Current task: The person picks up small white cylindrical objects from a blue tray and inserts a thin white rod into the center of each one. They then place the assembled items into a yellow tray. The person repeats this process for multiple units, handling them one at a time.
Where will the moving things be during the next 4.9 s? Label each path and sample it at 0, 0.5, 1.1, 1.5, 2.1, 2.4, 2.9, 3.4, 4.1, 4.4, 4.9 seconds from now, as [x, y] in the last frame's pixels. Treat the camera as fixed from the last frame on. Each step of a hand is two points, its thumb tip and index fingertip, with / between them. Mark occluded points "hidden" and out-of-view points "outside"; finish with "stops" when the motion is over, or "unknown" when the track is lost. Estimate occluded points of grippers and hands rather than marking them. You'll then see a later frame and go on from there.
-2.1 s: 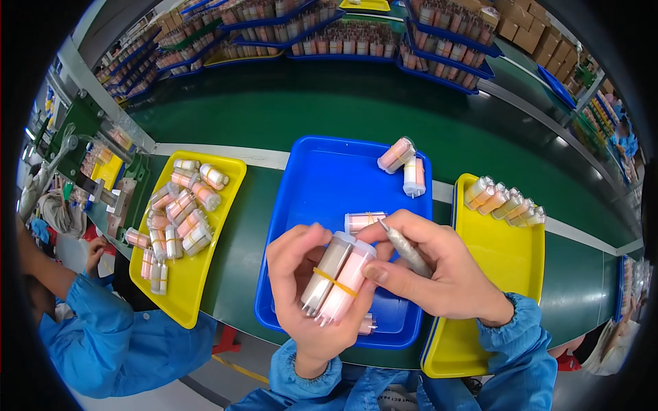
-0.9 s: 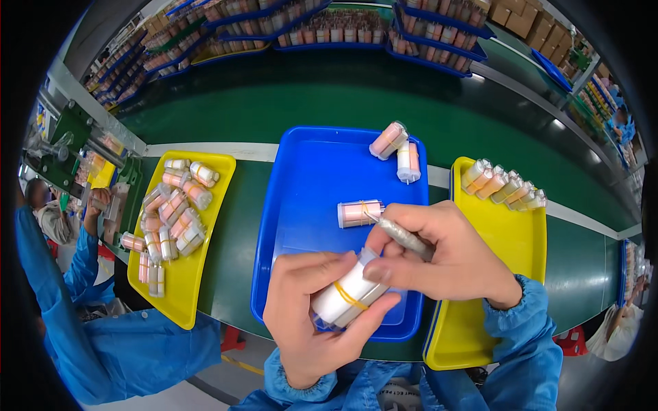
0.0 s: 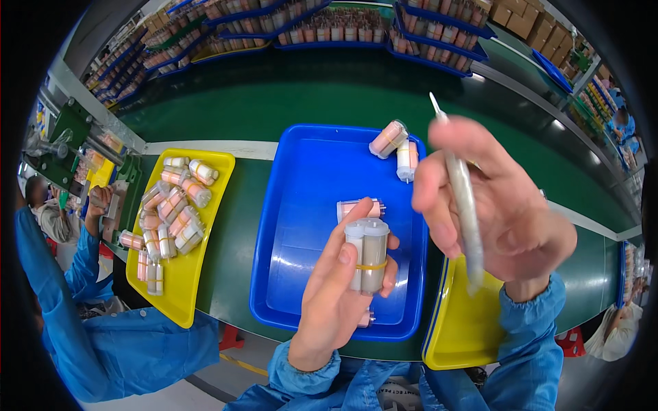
pointed metal tool with wrapped handle: [460, 195] [515, 239] hidden hidden [403, 302] [399, 322] [412, 313] [395, 321] [401, 310] [409, 301] [427, 285]
rubber-banded tube bundle with cap: [365, 256] [393, 289] [415, 302] [420, 310] [331, 306] [330, 330] [344, 324] [341, 320] [341, 303] [341, 286] [352, 266]
left hand: [351, 245]/[364, 203] [389, 282]/[404, 241] [383, 269]/[432, 267] [402, 280]/[440, 274] [275, 281]/[325, 257] [344, 353]/[308, 280] [367, 361]/[310, 282] [363, 349]/[311, 289] [358, 328]/[314, 281] [353, 354]/[276, 241] [326, 283]/[365, 231]
right hand: [501, 233]/[426, 116] [581, 145]/[485, 202] [583, 204]/[536, 298] [539, 183]/[526, 264] [365, 318]/[340, 243] [366, 348]/[324, 274] [381, 349]/[331, 264] [371, 353]/[323, 264] [376, 329]/[319, 252] [378, 319]/[330, 231] [382, 313]/[358, 207]

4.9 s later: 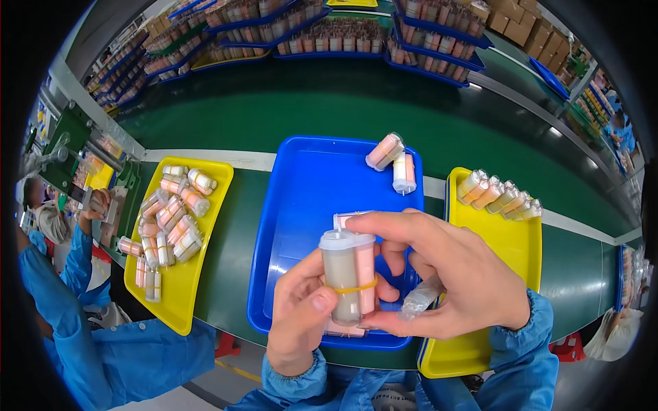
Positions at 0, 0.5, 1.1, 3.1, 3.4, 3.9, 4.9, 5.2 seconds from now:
pointed metal tool with wrapped handle: [423, 296] [391, 312] [412, 279] [551, 216] [553, 230] [478, 216] [436, 273] [442, 227]
rubber-banded tube bundle with cap: [350, 277] [328, 277] [341, 269] [540, 215] [537, 226] [467, 207] [478, 212] [478, 212]
rubber-banded tube bundle with cap: [352, 220] [352, 220] [352, 220] [360, 233] [358, 233] [373, 242] [378, 320] [371, 280]
left hand: [325, 294]/[362, 244] [360, 292]/[340, 237] [355, 289]/[322, 233] [370, 251]/[377, 220] [370, 252]/[374, 220] [379, 258]/[392, 227] [359, 346]/[402, 291] [351, 280]/[397, 262]
right hand: [378, 323]/[356, 221] [368, 323]/[342, 242] [370, 302]/[361, 251] [543, 215]/[553, 208] [542, 234]/[554, 221] [470, 218]/[479, 191] [415, 304]/[366, 272] [408, 254]/[382, 230]

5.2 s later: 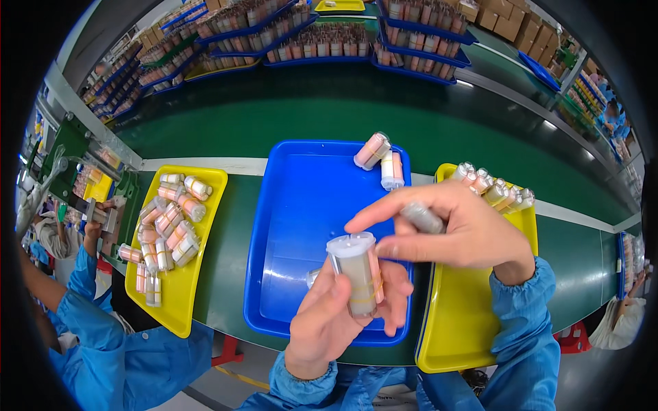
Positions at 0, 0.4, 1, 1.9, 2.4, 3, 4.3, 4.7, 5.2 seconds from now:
pointed metal tool with wrapped handle: [423, 218] [502, 185] [475, 242] [435, 281] hidden hidden [391, 328] [398, 316] [393, 291]
rubber-banded tube bundle with cap: [357, 273] [354, 274] [385, 276] [404, 299] [408, 307] [412, 308] [336, 298] [322, 288] [327, 298]
left hand: [334, 273]/[382, 255] [323, 258]/[386, 240] [343, 247]/[411, 248] [361, 266]/[421, 265] [380, 266]/[428, 265] [382, 283]/[428, 277] [300, 264]/[353, 246] [308, 301]/[322, 228] [348, 306]/[301, 278]
right hand: [390, 246]/[364, 224] [523, 116]/[502, 200] [598, 158]/[559, 266] [563, 207]/[519, 294] [563, 223]/[516, 302] [545, 200]/[513, 282] [347, 326]/[347, 277] [353, 325]/[332, 250] [345, 307]/[321, 244]

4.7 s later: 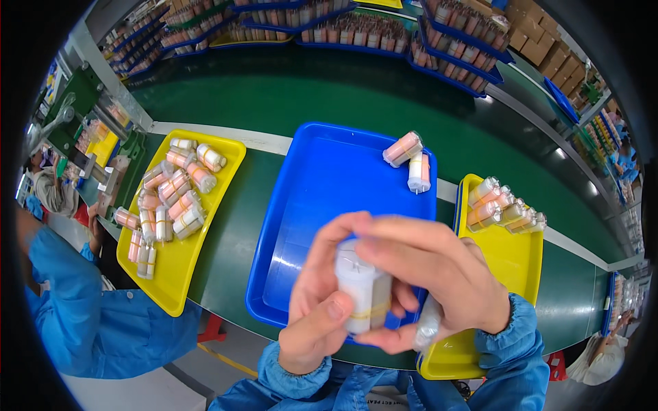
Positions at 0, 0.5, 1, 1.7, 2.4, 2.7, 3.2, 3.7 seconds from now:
pointed metal tool with wrapped handle: [429, 322] [427, 296] [437, 284] [507, 249] [525, 246] [477, 274] [453, 254] [538, 247]
rubber-banded tube bundle with cap: [364, 288] [367, 297] [374, 267] [495, 238] [503, 223] stops
rubber-banded tube bundle with cap: hidden hidden hidden [397, 274] [396, 263] [402, 282] [378, 282] [398, 290]
left hand: [344, 300]/[362, 221] [376, 306]/[341, 274] [359, 300]/[358, 245] [425, 288]/[427, 243] [398, 276]/[377, 217] [396, 322]/[369, 263] [394, 289]/[377, 233] [420, 293]/[419, 255]
right hand: [375, 326]/[374, 247] [370, 307]/[363, 239] [395, 273]/[381, 218] [499, 253]/[512, 236] [493, 261]/[515, 201] [444, 307]/[432, 253] [420, 281]/[397, 230] [575, 187]/[543, 256]

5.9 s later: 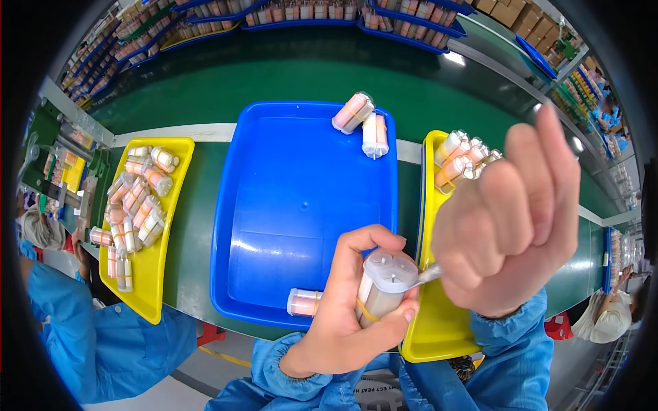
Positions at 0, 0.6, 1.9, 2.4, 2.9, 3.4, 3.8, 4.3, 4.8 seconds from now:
pointed metal tool with wrapped handle: [431, 273] [438, 257] [367, 287] [342, 315] [335, 325] [325, 309] [329, 308] [330, 309] [350, 286]
rubber-banded tube bundle with cap: [385, 288] [317, 274] [295, 281] [271, 313] [269, 318] [266, 303] [260, 301] [261, 305] [289, 280]
left hand: [412, 308]/[394, 242] [346, 287]/[314, 216] [223, 302]/[234, 210] [202, 336]/[249, 272] [196, 306]/[249, 275] [207, 304]/[248, 265] [200, 296]/[240, 256] [218, 319]/[238, 277] [255, 318]/[198, 223]
right hand: [535, 111]/[540, 206] [342, 242]/[345, 252] [327, 322]/[297, 222] [315, 339]/[276, 257] [314, 344]/[272, 266] [306, 344]/[267, 255] [308, 339]/[267, 253] [320, 330]/[265, 256] [333, 314]/[274, 229]

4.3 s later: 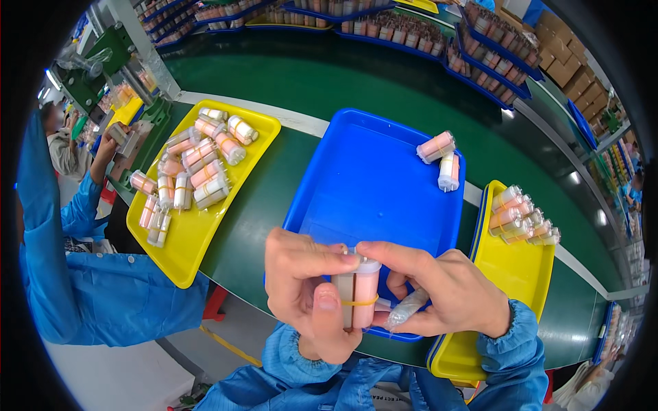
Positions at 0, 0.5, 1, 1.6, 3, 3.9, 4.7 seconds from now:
pointed metal tool with wrapped handle: [409, 306] [439, 287] [479, 246] [554, 244] [527, 207] [584, 252] [535, 248]
rubber-banded tube bundle with cap: [356, 292] [385, 274] [375, 228] [393, 241] [472, 196] [560, 241] [527, 243]
rubber-banded tube bundle with cap: [436, 147] [436, 147] [436, 147] [436, 147] [436, 147] [437, 160] [427, 254]
left hand: [330, 296]/[345, 261] [388, 296]/[324, 201] [405, 252]/[379, 200] [361, 219]/[410, 202] [363, 161]/[375, 132] [440, 151]/[442, 148] [432, 244]/[425, 218]
right hand: [385, 327]/[368, 248] [406, 313]/[394, 226] [449, 257]/[450, 173] [537, 226]/[524, 134] [490, 227]/[494, 181] [566, 257]/[571, 229] [523, 251]/[534, 230]

